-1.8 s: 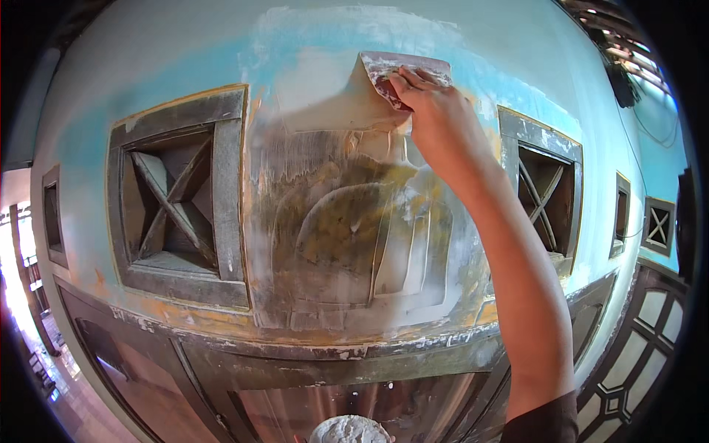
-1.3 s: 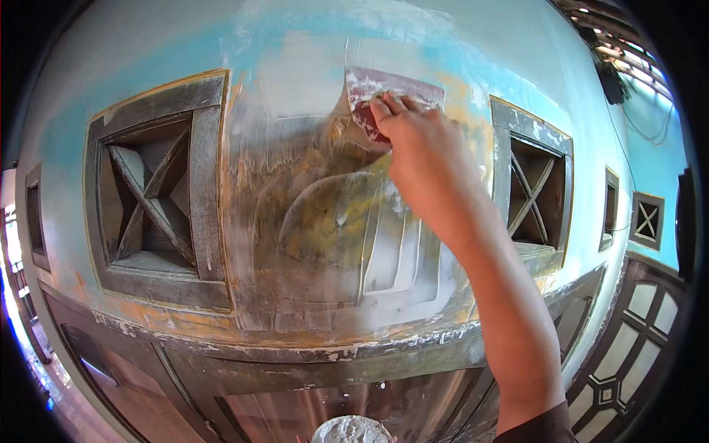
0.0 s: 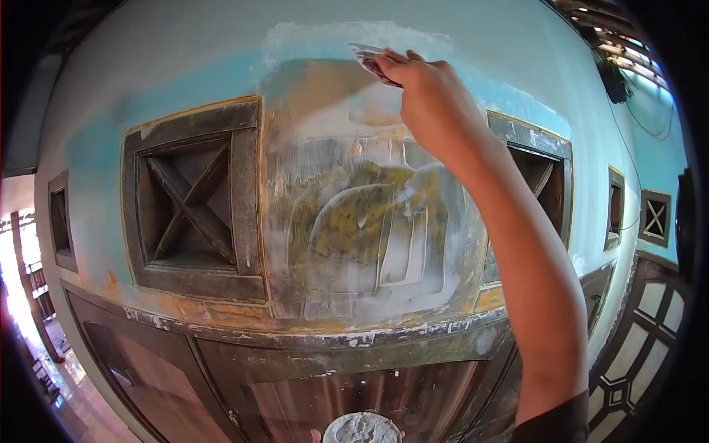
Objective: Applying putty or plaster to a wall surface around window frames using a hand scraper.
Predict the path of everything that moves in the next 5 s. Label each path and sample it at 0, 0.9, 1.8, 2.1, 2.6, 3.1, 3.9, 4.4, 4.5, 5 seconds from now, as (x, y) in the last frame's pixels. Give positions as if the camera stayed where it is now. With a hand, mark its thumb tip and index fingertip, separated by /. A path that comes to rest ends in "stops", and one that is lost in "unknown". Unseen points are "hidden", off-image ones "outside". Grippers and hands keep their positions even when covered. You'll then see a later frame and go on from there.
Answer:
red plastic hand scraper: (377, 61) (403, 96) (391, 296) (419, 260) (430, 337) (463, 169) (436, 186) (474, 205) (492, 195) (335, 175)
round tub of white putty: (362, 431) (356, 439) outside outside outside hidden hidden hidden hidden hidden
left hand: (309, 438)/(356, 425) outside/(332, 426) outside/(356, 433) outside/(359, 435) outside/(365, 439) unknown
right hand: (405, 91)/(385, 71) (418, 128)/(390, 93) (396, 345)/(377, 313) (437, 315)/(413, 270) (445, 371)/(424, 346) (486, 189)/(474, 169) (455, 227)/(427, 186) (503, 238)/(481, 204) (509, 223)/(493, 197) (339, 211)/(320, 169)

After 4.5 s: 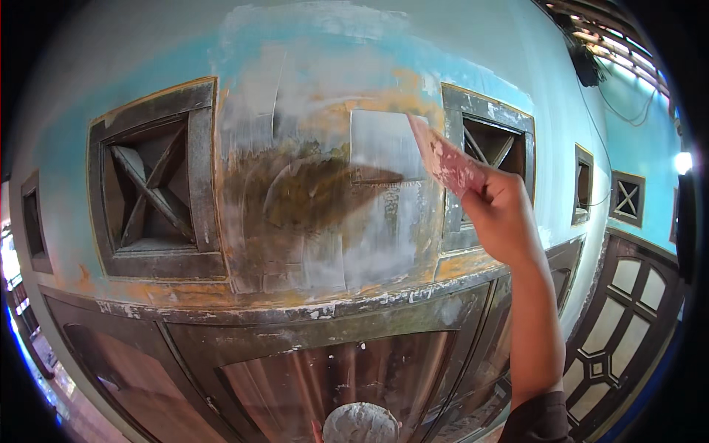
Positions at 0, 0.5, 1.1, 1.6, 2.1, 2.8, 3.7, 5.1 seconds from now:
red plastic hand scraper: (445, 162) (287, 147) (299, 237) (382, 193) (298, 197) (381, 118) (347, 245) (434, 373)
round tub of white putty: hidden hidden hidden (347, 432) (344, 430) (341, 427) (339, 429) (385, 427)
right hand: (464, 189)/(447, 164) (293, 183)/(273, 143) (314, 274)/(287, 234) (411, 218)/(394, 196) (316, 224)/(310, 178) (388, 150)/(381, 112) (351, 281)/(335, 240) (446, 382)/(439, 372)

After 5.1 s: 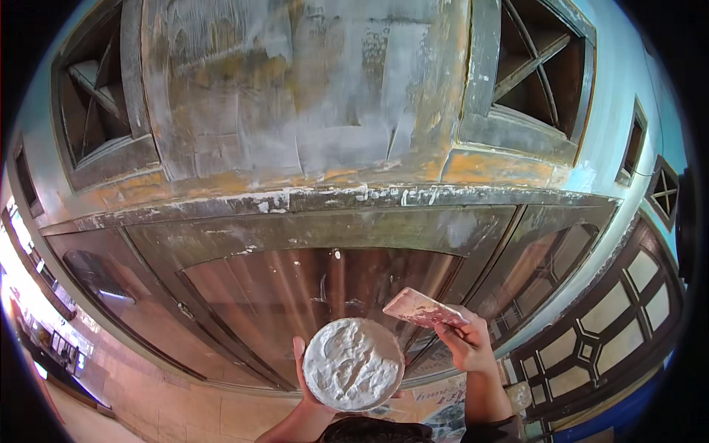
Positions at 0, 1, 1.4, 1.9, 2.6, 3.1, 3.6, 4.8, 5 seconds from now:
red plastic hand scraper: (424, 310) (421, 330) (406, 333) (440, 326) (395, 363) (394, 361) (429, 337) (472, 184) (472, 184)
round tub of white putty: (353, 364) (365, 365) (368, 365) (369, 364) (366, 357) (366, 354) (369, 352) (354, 361) (356, 358)
left hand: (297, 338)/(362, 330) (312, 337)/(365, 329) (317, 337)/(375, 330) (318, 336)/(385, 330) (306, 335)/(365, 326) (308, 332)/(364, 322) (311, 331)/(360, 320) (298, 336)/(373, 327) (302, 333)/(374, 325)
right hand: (437, 326)/(431, 311) (428, 340)/(417, 325) (438, 351)/(412, 332) (459, 342)/(442, 324) (409, 391)/(396, 376) (413, 390)/(401, 375) (441, 360)/(428, 339) (455, 222)/(469, 186) (455, 220)/(467, 183)

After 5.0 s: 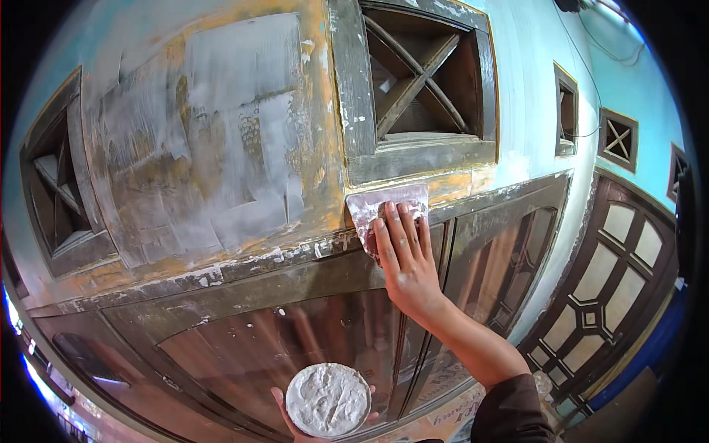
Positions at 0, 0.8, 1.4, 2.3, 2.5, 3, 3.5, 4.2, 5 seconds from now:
red plastic hand scraper: (388, 217) (420, 201) (436, 209) (457, 204) (491, 207) (509, 198) (380, 219) (384, 211) (412, 205)
round tub of white putty: (328, 401) hidden hidden hidden hidden (346, 387) (341, 388) (336, 393) (341, 395)
right hand: (382, 255)/(380, 218) (421, 245)/(417, 204) (432, 253)/(432, 212) (465, 240)/(456, 204) (489, 242)/(490, 209) (502, 234)/(505, 206) (387, 266)/(374, 228) (386, 259)/(377, 221) (416, 250)/(406, 210)

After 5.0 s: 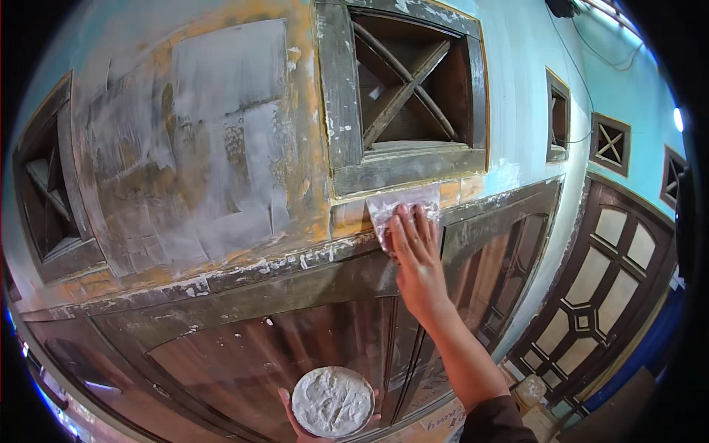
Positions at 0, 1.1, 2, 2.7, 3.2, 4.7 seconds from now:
red plastic hand scraper: (402, 214) (448, 201) (463, 206) (400, 349) (394, 363) (392, 398)
round tub of white putty: (332, 403) (336, 401) (344, 399) (344, 409) (342, 413) (350, 408)
left hand: (282, 390)/(322, 375) (286, 381)/(346, 367) (292, 379)/(361, 367) (286, 389)/(350, 373) (283, 391)/(350, 377) (296, 389)/(342, 376)
right hand: (407, 258)/(396, 219) (450, 242)/(445, 206) (474, 241)/(464, 209) (414, 361)/(408, 348) (406, 375)/(400, 363) (411, 416)/(394, 399)

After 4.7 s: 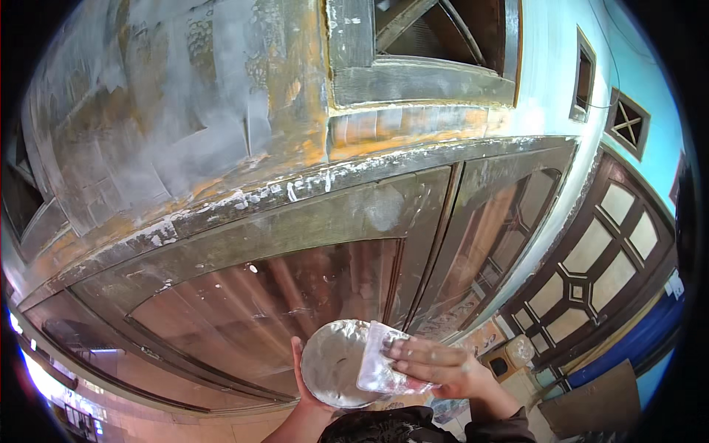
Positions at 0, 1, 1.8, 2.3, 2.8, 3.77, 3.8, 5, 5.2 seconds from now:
red plastic hand scraper: (393, 360) (375, 373) (339, 379) (338, 376) (442, 277) (455, 149) (454, 149) (434, 175) (441, 159)
round tub of white putty: (346, 364) (347, 367) (318, 372) (321, 365) (329, 349) (329, 329) stops
left hand: (288, 342)/(338, 328) (291, 340)/(349, 331) (269, 344)/(321, 338) (270, 339)/(318, 330) (279, 319)/(337, 311) (276, 301)/(335, 293) (277, 301)/(335, 294) (282, 308)/(340, 302) (280, 311)/(327, 304)
right hand: (413, 381)/(396, 362) (399, 399)/(364, 385) (367, 415)/(335, 400) (376, 405)/(345, 392) (443, 313)/(443, 281) (451, 189)/(444, 160) (451, 189)/(444, 160) (433, 212)/(427, 183) (439, 207)/(433, 178)

